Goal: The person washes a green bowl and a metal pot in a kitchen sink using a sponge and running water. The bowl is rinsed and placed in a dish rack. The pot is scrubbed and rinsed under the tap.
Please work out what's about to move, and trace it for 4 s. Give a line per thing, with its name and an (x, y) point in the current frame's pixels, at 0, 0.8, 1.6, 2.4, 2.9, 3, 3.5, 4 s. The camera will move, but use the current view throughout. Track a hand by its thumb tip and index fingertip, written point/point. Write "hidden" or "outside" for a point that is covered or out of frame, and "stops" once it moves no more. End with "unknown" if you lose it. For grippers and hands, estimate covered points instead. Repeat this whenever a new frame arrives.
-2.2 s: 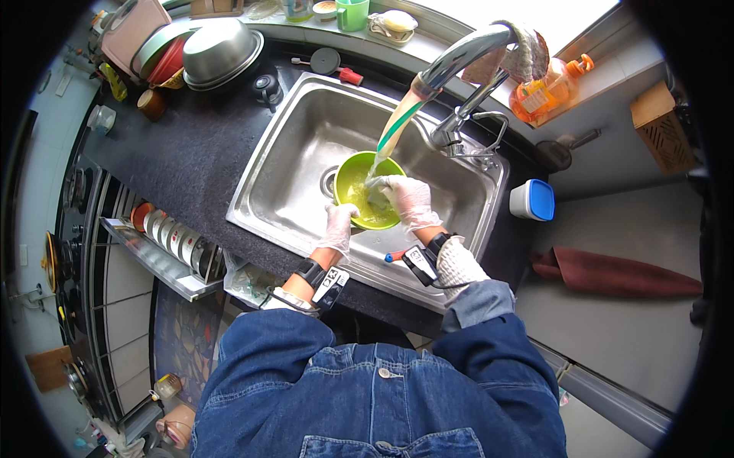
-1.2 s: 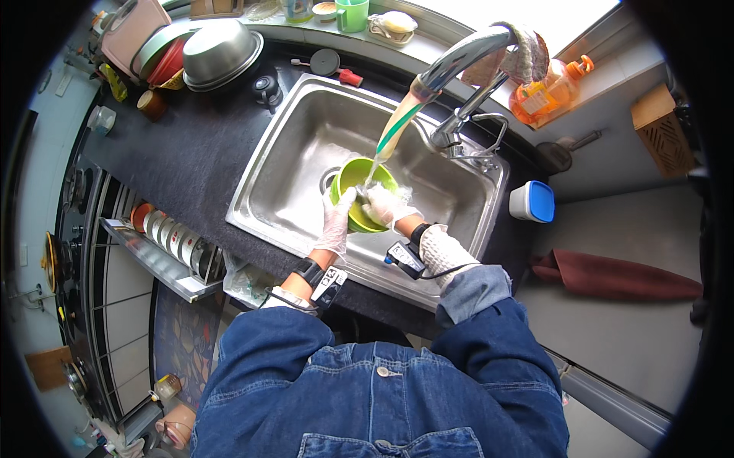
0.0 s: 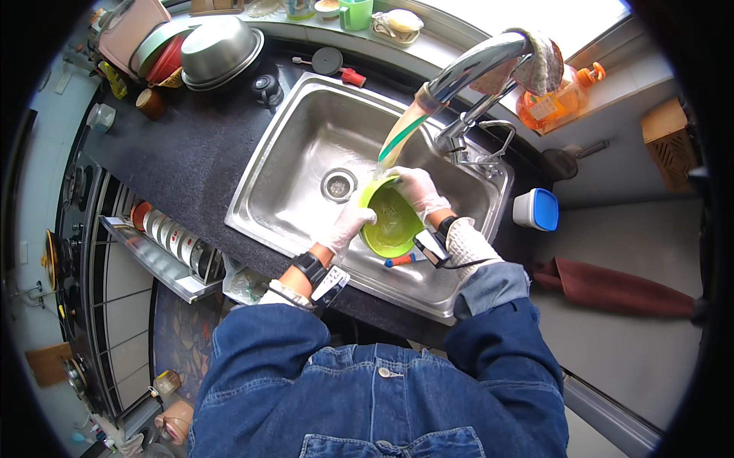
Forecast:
green plastic bowl: (391, 216) (378, 185) (370, 202) (365, 204) (360, 196) (365, 198) (384, 230) (376, 230)
grey scouring sponge: (392, 176) (377, 217) (399, 187) (359, 222) (382, 195) (382, 196) (365, 191) (400, 207)
left hand: (373, 218)/(377, 186) (370, 200)/(349, 171) (355, 192)/(350, 180) (345, 188)/(341, 178) (334, 191)/(326, 178) (343, 194)/(333, 179) (372, 213)/(364, 185) (357, 206)/(362, 207)
right hand: (390, 184)/(386, 177) (373, 206)/(373, 201) (399, 189)/(397, 184) (377, 246)/(360, 233) (401, 204)/(401, 195) (390, 194)/(384, 192) (368, 203)/(359, 193) (391, 203)/(380, 203)

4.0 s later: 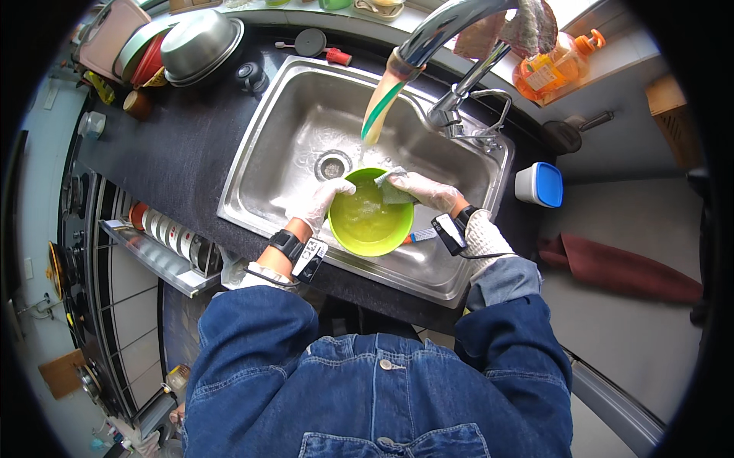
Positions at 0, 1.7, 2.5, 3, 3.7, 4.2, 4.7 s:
green plastic bowl: (370, 212) (368, 178) (361, 183) (372, 179) (365, 185) (367, 188) (402, 210)
grey scouring sponge: (395, 187) (398, 174) (397, 168) (405, 176) (401, 173) (401, 181) (435, 213)
left hand: (349, 187)/(355, 188) (371, 172)/(374, 175) (403, 188)/(399, 183) (391, 191)/(392, 196) (402, 189)/(400, 193) (387, 190)/(383, 195) (355, 154)/(357, 153)
right hand: (384, 183)/(375, 183) (395, 162)/(391, 166) (392, 167)/(390, 170) (401, 165)/(400, 171) (394, 168)/(391, 172) (396, 170)/(392, 175) (429, 203)/(424, 206)

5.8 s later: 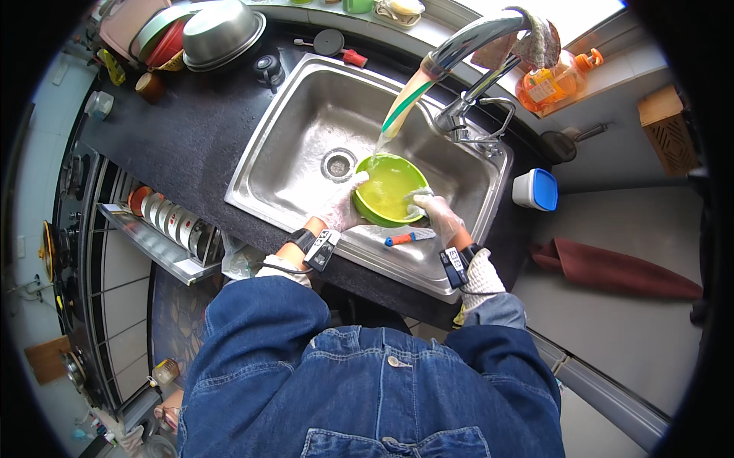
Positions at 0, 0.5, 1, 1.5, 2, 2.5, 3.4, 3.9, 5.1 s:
green plastic bowl: (390, 190) (351, 159) (371, 181) (379, 176) (392, 160) (386, 154) (381, 173) (378, 178) (324, 192)
grey scouring sponge: (417, 200) (402, 162) hidden hidden hidden (395, 201) (386, 181) (381, 171) (398, 192)
left hand: (366, 176)/(378, 180) (361, 183)/(326, 142) (387, 176)/(378, 149) (380, 176)/(369, 139) (369, 172)/(371, 162) (363, 167)/(360, 155) (356, 165)/(349, 152) (369, 163)/(363, 147) (320, 213)/(342, 201)
right hand: (413, 197)/(408, 199) (402, 166)/(402, 154) (375, 163)/(375, 157) (394, 150)/(385, 148) (413, 160)/(395, 158) (412, 171)/(396, 164) (355, 186)/(343, 172) (380, 190)/(371, 177) (405, 197)/(399, 194)

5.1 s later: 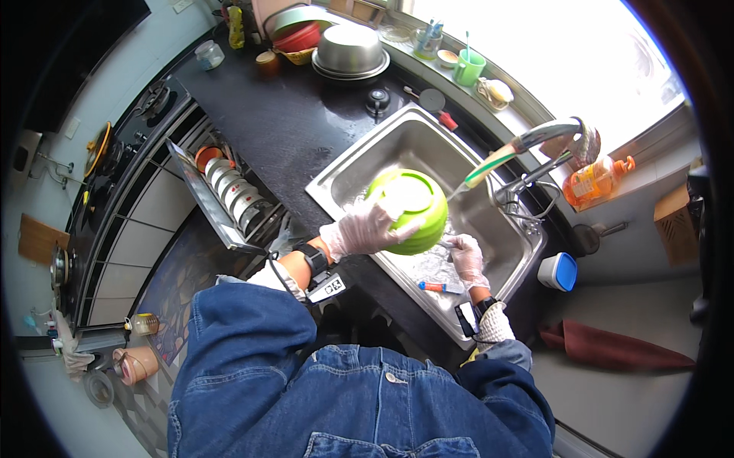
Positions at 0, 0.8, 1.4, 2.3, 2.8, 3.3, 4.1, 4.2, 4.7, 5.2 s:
green plastic bowl: (406, 211) (405, 206) (430, 209) (422, 209) (432, 215) (432, 224) (431, 242) (436, 242) (444, 232) (439, 192)
grey scouring sponge: (448, 242) (459, 221) (459, 209) (457, 214) (450, 200) hidden hidden hidden hidden hidden
left hand: (394, 227)/(419, 221) (392, 216)/(413, 218) (410, 218)/(434, 219) (398, 215)/(422, 212) (414, 221)/(441, 222) (420, 231)/(444, 232) (420, 244)/(445, 249) (423, 240)/(448, 244) (424, 206)/(428, 206) (444, 215)/(448, 209)
right hand: (452, 248)/(449, 244) (458, 230)/(464, 219) (457, 223)/(460, 206) (461, 205)/(450, 198) (452, 201)/(447, 195) (441, 211)/(439, 199) (458, 223)/(441, 219) (462, 225)/(446, 220) (468, 233)/(454, 227) (455, 199)/(455, 195)

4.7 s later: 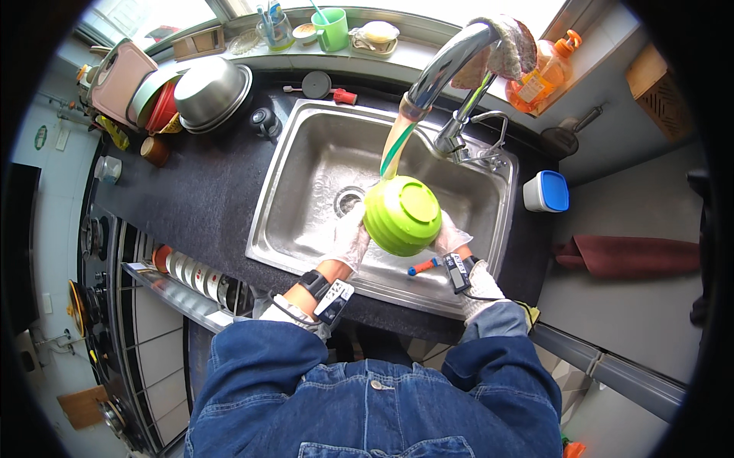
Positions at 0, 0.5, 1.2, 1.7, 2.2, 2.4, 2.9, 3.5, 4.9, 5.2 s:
green plastic bowl: (401, 215) (371, 183) (382, 204) (383, 206) (373, 199) (354, 203) (322, 234) (153, 269) (147, 250) (147, 261)
grey scouring sponge: hidden hidden hidden (377, 192) (382, 218) (391, 226) (397, 230) (404, 236) (405, 212) (403, 202)
left hand: (364, 206)/(370, 199) (390, 204)/(390, 195) (355, 223)/(344, 213) (361, 211)/(362, 206) (343, 220)/(334, 195) (333, 215)/(332, 190) (314, 241)/(327, 240) (148, 281)/(142, 273) (150, 252)/(136, 242) (133, 291)/(126, 279)
right hand: (428, 199)/(411, 200) (391, 181)/(390, 174) (409, 210)/(407, 204) (379, 205)/(382, 185) (389, 234)/(382, 229) (401, 225)/(395, 225) (402, 235)/(396, 234) (417, 241)/(409, 229) (410, 226)/(414, 222) (411, 212)/(414, 206)

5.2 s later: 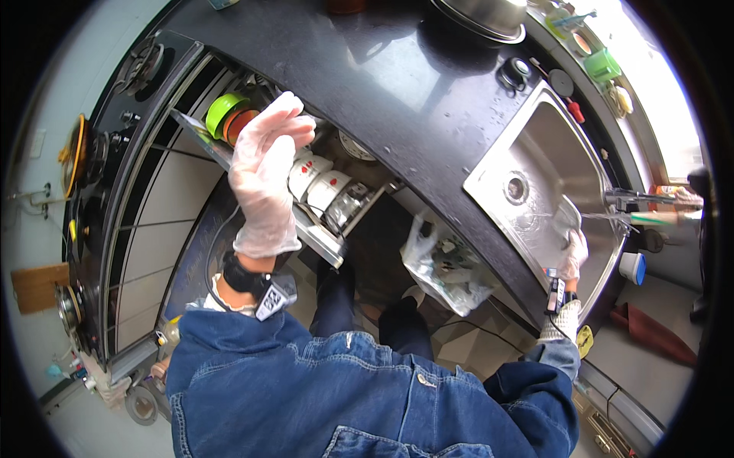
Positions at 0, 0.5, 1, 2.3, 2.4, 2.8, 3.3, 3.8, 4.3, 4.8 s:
grey scouring sponge: (567, 218) (574, 206) (583, 248) hidden hidden hidden hidden hidden hidden hidden
left hand: (282, 141)/(280, 111) (135, 343)/(122, 326) (309, 227)/(310, 227) (551, 227)/(557, 220) (575, 257)/(577, 248) (558, 251)/(558, 244) (375, 262)/(388, 244) (130, 341)/(128, 328) (98, 392)/(98, 386) (78, 358)/(77, 352)
right hand: (572, 230)/(571, 226) (578, 218)/(574, 213) (588, 251)/(585, 242) (583, 247)/(558, 234) (586, 243)/(565, 224) (562, 217)/(553, 215) (551, 208)/(555, 194) (123, 319)/(119, 326) (68, 304)/(70, 308) (63, 288)/(67, 286)

